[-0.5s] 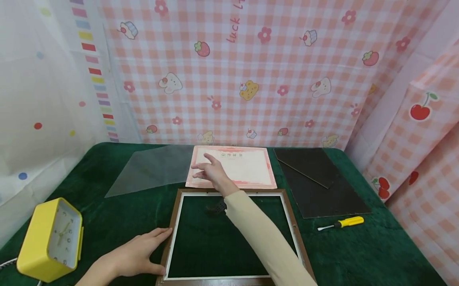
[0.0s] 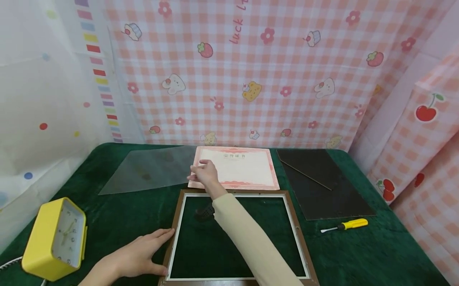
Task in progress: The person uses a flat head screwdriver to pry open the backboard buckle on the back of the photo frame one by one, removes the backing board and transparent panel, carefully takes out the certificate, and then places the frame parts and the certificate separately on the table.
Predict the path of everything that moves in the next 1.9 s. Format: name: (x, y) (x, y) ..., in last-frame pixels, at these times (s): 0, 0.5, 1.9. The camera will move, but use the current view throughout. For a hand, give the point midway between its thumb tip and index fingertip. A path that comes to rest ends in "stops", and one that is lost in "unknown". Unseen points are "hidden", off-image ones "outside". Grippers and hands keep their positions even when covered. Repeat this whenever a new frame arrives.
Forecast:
transparent plastic panel: (154, 168) (152, 167) (144, 168)
right hand: (196, 162) (190, 167) (179, 169)

